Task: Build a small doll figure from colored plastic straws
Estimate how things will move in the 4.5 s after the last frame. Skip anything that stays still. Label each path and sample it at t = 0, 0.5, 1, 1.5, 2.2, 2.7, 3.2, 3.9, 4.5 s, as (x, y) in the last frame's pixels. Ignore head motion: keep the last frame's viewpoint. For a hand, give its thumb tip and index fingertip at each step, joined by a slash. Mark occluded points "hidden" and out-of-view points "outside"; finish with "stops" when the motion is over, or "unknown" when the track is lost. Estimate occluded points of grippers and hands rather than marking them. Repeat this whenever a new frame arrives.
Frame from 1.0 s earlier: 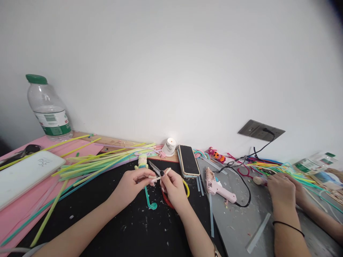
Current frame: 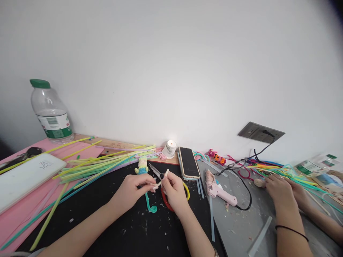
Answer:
short cream fuzzy craft stem: (159, 183) (159, 188) (159, 183) (158, 180) (154, 177) (154, 177) (154, 177) (156, 179) (159, 186)
left hand: (155, 184)/(156, 190) (156, 187)/(156, 194) (155, 183)/(157, 184) (155, 180)/(156, 177) (154, 174)/(153, 177) (154, 175)/(154, 172) (155, 175)/(154, 174) (156, 182)/(155, 179) (159, 191)/(152, 190)
right hand: (162, 176)/(165, 186) (160, 178)/(163, 189) (162, 176)/(165, 186) (162, 176)/(162, 184) (160, 179)/(158, 183) (161, 180)/(156, 176) (162, 178)/(155, 178) (161, 175)/(160, 176) (162, 175)/(161, 177)

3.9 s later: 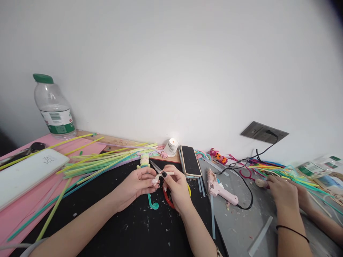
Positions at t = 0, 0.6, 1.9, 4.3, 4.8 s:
short cream fuzzy craft stem: (158, 176) (161, 183) (158, 168) stops
left hand: (158, 179)/(157, 176) (162, 189)/(154, 187) (154, 171)/(155, 169) stops

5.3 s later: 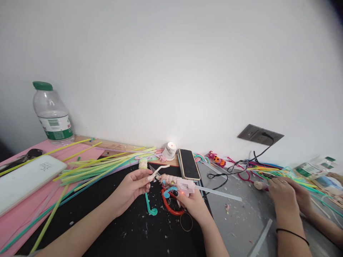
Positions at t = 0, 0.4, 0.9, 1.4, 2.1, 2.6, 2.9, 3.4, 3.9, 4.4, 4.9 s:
short cream fuzzy craft stem: (156, 172) (155, 170) (157, 174) (156, 180) (154, 177) (154, 176) (154, 177) (154, 177) (154, 177) stops
pink hot glue gun: (180, 184) (217, 179) (210, 187) (213, 190) stops
right hand: (174, 192)/(169, 185) (211, 185)/(211, 190) (218, 187)/(212, 178) (166, 179)/(158, 177) (164, 182)/(157, 181) (162, 182)/(156, 182) (161, 182)/(155, 182) (161, 183)/(155, 183) (161, 182)/(157, 182) (157, 184)/(158, 183) (157, 183)/(159, 182)

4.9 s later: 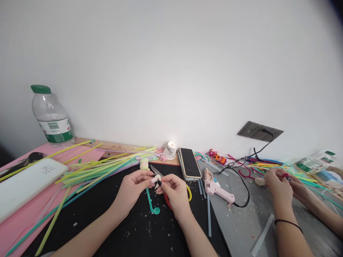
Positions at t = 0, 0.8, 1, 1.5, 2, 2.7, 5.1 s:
left hand: (155, 179)/(154, 175) (156, 181)/(154, 177) (157, 183)/(154, 178) (158, 183)/(155, 178) (157, 181)/(157, 182) (155, 183)/(156, 189) unknown

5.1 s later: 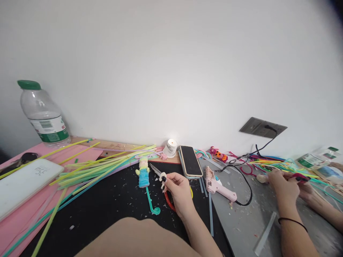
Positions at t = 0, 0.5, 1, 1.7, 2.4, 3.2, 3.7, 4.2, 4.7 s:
short cream fuzzy craft stem: (162, 177) (162, 177) (161, 179) (158, 181) (158, 183) (157, 186) stops
right hand: (163, 177)/(163, 179) (163, 176)/(163, 179) (164, 177)/(163, 180) (158, 182)/(159, 183) (158, 182)/(158, 185) (157, 185)/(157, 187) stops

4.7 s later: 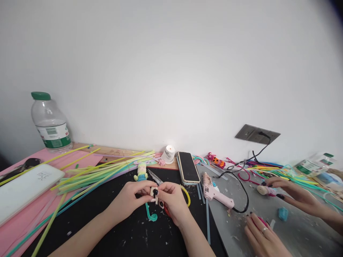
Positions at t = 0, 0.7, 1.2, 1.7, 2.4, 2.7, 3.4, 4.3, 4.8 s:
short cream fuzzy craft stem: (153, 193) (153, 193) (153, 192) (147, 178) (143, 175) (144, 174) (134, 170) (144, 176) (143, 176)
scissors with red and yellow handles: (168, 194) (168, 194) (168, 194) (168, 194) (169, 186) (170, 181) (159, 196) (157, 195) (155, 195)
left hand: (153, 196)/(159, 189) (153, 196)/(159, 188) (151, 195)/(156, 190) (145, 182)/(146, 176) (143, 175)/(144, 174) (143, 174)/(144, 171) (136, 168)/(131, 164) (144, 176)/(141, 172) (144, 177)/(140, 174)
right hand: (154, 192)/(155, 193) (154, 191)/(155, 193) (155, 191)/(155, 192) (173, 181)/(170, 182) (176, 194)/(175, 185) (170, 187)/(174, 187) (157, 201)/(166, 200) (155, 200)/(164, 204) (153, 200)/(164, 203)

